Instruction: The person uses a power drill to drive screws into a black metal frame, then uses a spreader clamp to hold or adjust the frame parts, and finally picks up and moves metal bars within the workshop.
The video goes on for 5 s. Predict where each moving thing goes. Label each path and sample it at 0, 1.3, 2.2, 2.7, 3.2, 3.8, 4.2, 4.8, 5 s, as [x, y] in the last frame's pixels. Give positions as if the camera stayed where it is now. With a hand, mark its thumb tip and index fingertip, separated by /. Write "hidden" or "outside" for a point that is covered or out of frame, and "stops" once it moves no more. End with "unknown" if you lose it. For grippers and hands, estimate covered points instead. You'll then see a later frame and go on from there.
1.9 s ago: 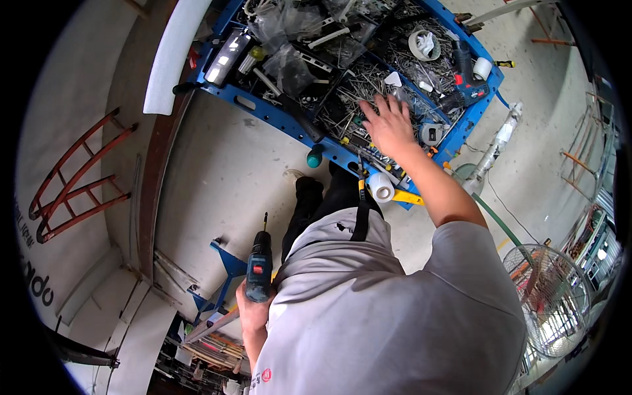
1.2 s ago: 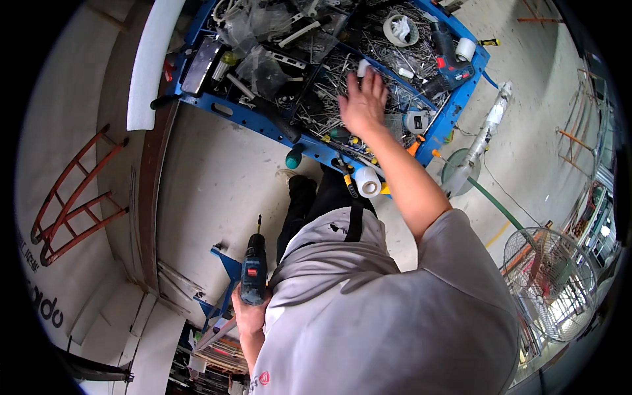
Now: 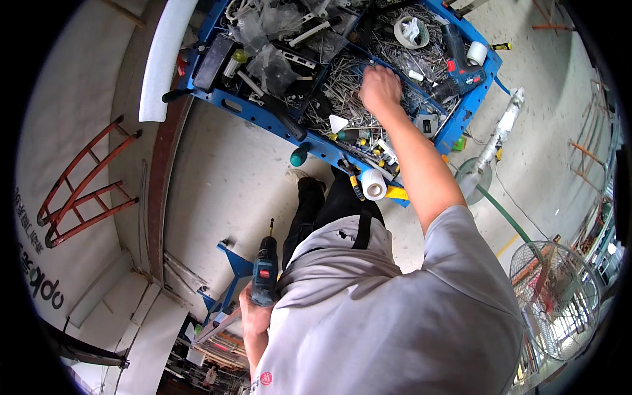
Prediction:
blue cordless drill with yellow bit: [265, 274] [164, 273] [100, 252] [86, 258] [80, 269] [56, 294] [54, 309] stops
long silver screw: hidden [123, 264] [104, 267] [97, 270] [82, 282] hidden hidden hidden hidden
left hand: [274, 294]/[266, 285] [149, 275]/[157, 268] [104, 259]/[107, 252] [98, 266]/[96, 262] [83, 279]/[81, 275] unknown
right hand: [369, 76]/[370, 74] [136, 251]/[140, 253] [107, 258]/[108, 257] [89, 259]/[84, 260] [82, 267]/[76, 270] [57, 292]/[54, 297] [56, 310]/[51, 312] stops

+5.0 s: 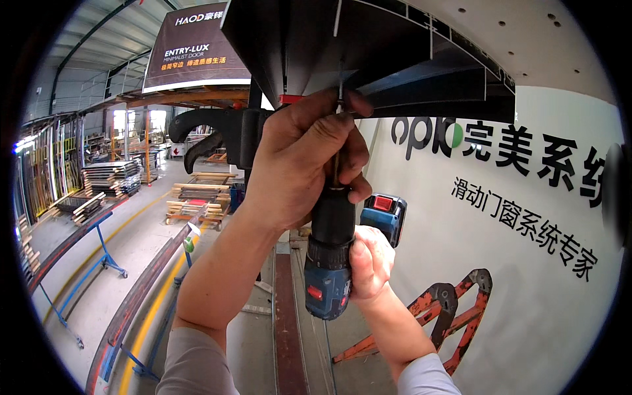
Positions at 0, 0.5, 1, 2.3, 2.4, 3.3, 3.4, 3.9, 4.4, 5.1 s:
blue cordless drill with yellow bit: [330, 265] [326, 265] [324, 262] [322, 240] [324, 241] [314, 239] [311, 238] [311, 237] [319, 228] [312, 231]
long silver screw: [341, 81] [344, 90] [320, 60] stops
left hand: [345, 106]/[366, 101] [344, 102]/[364, 107] [295, 262]/[305, 215] [324, 271]/[308, 220] [324, 272]/[309, 222] [295, 261]/[300, 247] [304, 271]/[292, 249] [312, 268]/[298, 269] [306, 262]/[308, 258] [284, 267]/[296, 258]
right hand: [332, 251]/[347, 236] [333, 250]/[345, 235] [339, 243]/[340, 230] [347, 238]/[334, 218] [350, 241]/[342, 220] [344, 245]/[324, 216] [342, 246]/[321, 216] [340, 246]/[317, 214] [348, 246]/[321, 210] [340, 249]/[320, 204]

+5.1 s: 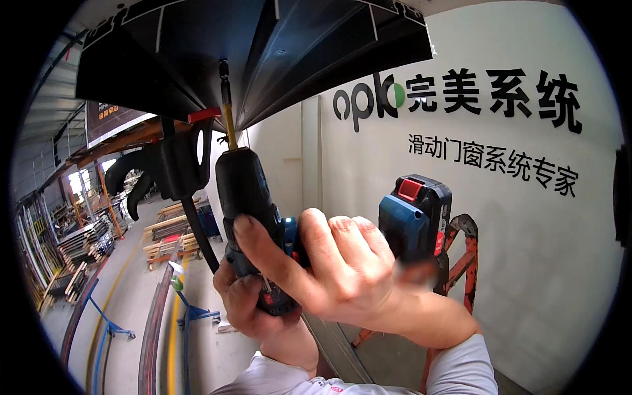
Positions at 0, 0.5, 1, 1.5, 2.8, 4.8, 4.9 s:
blue cordless drill with yellow bit: [259, 242] [295, 288] outside hidden hidden hidden hidden
left hand: [249, 284]/[257, 272] [285, 331]/[297, 283] outside unknown
right hand: [290, 252]/[247, 217] [326, 297]/[290, 277] outside unknown

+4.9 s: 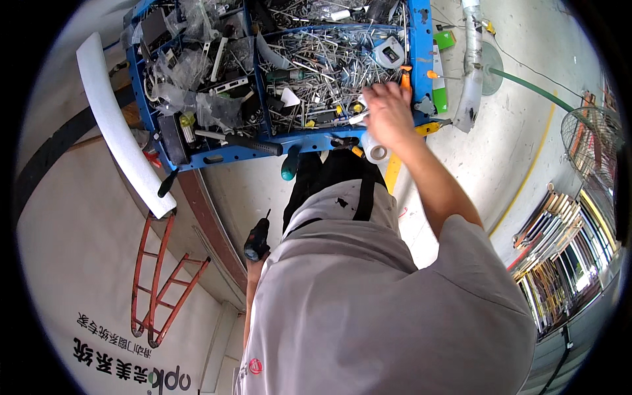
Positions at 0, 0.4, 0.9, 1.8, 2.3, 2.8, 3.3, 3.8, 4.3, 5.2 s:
blue cordless drill with yellow bit: [257, 240] [260, 239] [260, 234] [266, 234] [268, 236] [272, 236] [273, 236] [277, 236] [275, 235] [275, 228]
silver tape measure: [389, 53] [389, 53] [389, 53] [389, 53] [389, 53] [389, 53] [389, 53] [389, 53] [384, 53] [347, 76]
white marker pen: [358, 118] [349, 100] [336, 37] hidden hidden hidden hidden hidden hidden [343, 97]
yellow-capped screwdriver: [339, 107] [331, 97] [310, 59] [310, 59] [344, 59] [330, 58] stops
left hand: [266, 253]/[261, 247] [270, 252]/[265, 246] [272, 251]/[268, 243] [279, 250]/[273, 243] [280, 251]/[274, 244] [280, 247]/[280, 246] [281, 247]/[279, 244] [282, 247]/[281, 244] [283, 245]/[280, 243] [286, 241]/[276, 240]
right hand: [366, 116]/[362, 92] [362, 102]/[361, 86] [349, 50]/[356, 42] [312, 72]/[346, 41] [353, 78]/[361, 52] [332, 84]/[346, 74] [344, 78]/[353, 68] [331, 51]/[333, 55] [370, 66]/[389, 42] [359, 1]/outside

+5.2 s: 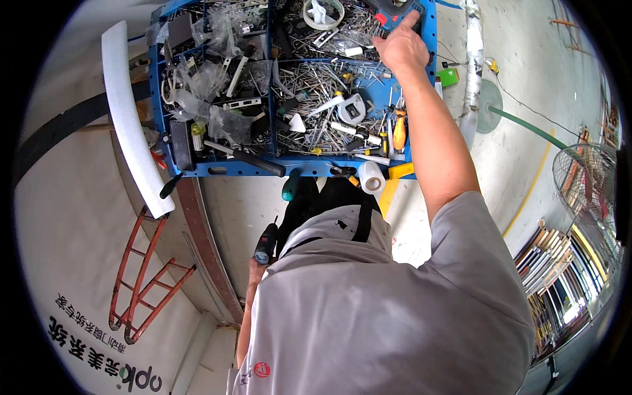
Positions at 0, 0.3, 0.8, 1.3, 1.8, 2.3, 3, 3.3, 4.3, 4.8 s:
blue cordless drill with yellow bit: [266, 245] [270, 243] [261, 251] [265, 246] [267, 248] [269, 247] [269, 249] [269, 247] [276, 250] [280, 250]
dark blue and red power drill: [392, 12] [378, 6] [247, 33] stops
tape roll with white scrap inside: [323, 13] [323, 13] [323, 13] [323, 13] [323, 13] [323, 13] [323, 13] [309, 13] [290, 12] [290, 12]
left hand: [275, 259]/[265, 256] [278, 259]/[267, 258] [271, 266]/[263, 265] [271, 264]/[263, 263] [273, 264]/[266, 263] [274, 265]/[267, 263] [274, 266]/[267, 263] [274, 266]/[268, 263] [281, 263]/[275, 259] [284, 264]/[279, 260]
right hand: [373, 38]/[413, 24] [361, 21]/[385, 16] [248, 57]/[273, 33] [322, 55]/[322, 48] [370, 38]/[375, 41] [373, 39]/[373, 38] [382, 26]/[382, 20] [329, 19]/[329, 14] [352, 12]/[346, 8] [356, 11]/[355, 11]

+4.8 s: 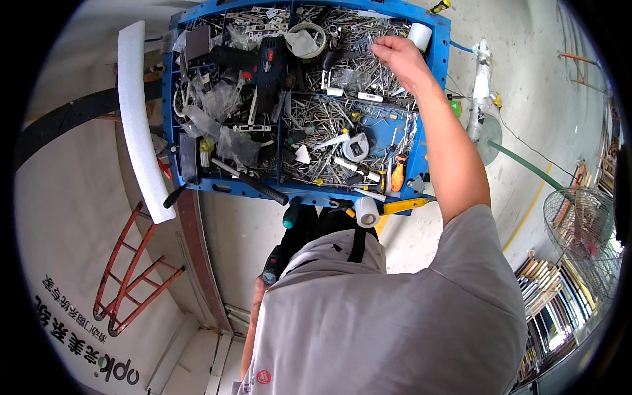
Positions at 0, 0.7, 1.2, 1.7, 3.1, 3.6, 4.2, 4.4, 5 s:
blue cordless drill with yellow bit: [274, 266] [272, 258] [213, 302] [215, 338] [202, 359] [196, 357] [191, 359] [190, 362] [189, 369]
long silver screws: [371, 41] [266, 157] [207, 248] hidden [203, 359] [199, 358] [202, 358] [200, 361] [199, 370]
left hand: [277, 280]/[272, 275] [277, 275]/[272, 266] [236, 313]/[222, 301] [226, 340]/[208, 330] [205, 361]/[203, 360] [198, 358]/[197, 356] [203, 359]/[202, 358] [201, 362]/[201, 361] [199, 370]/[198, 370]
right hand: [370, 46]/[369, 45] [379, 81]/[377, 76] [207, 247]/[208, 251] [184, 335]/[190, 338] [200, 360]/[202, 360] [197, 358]/[198, 360] [189, 360]/[193, 357] [187, 364]/[189, 360] [190, 369]/[188, 370]

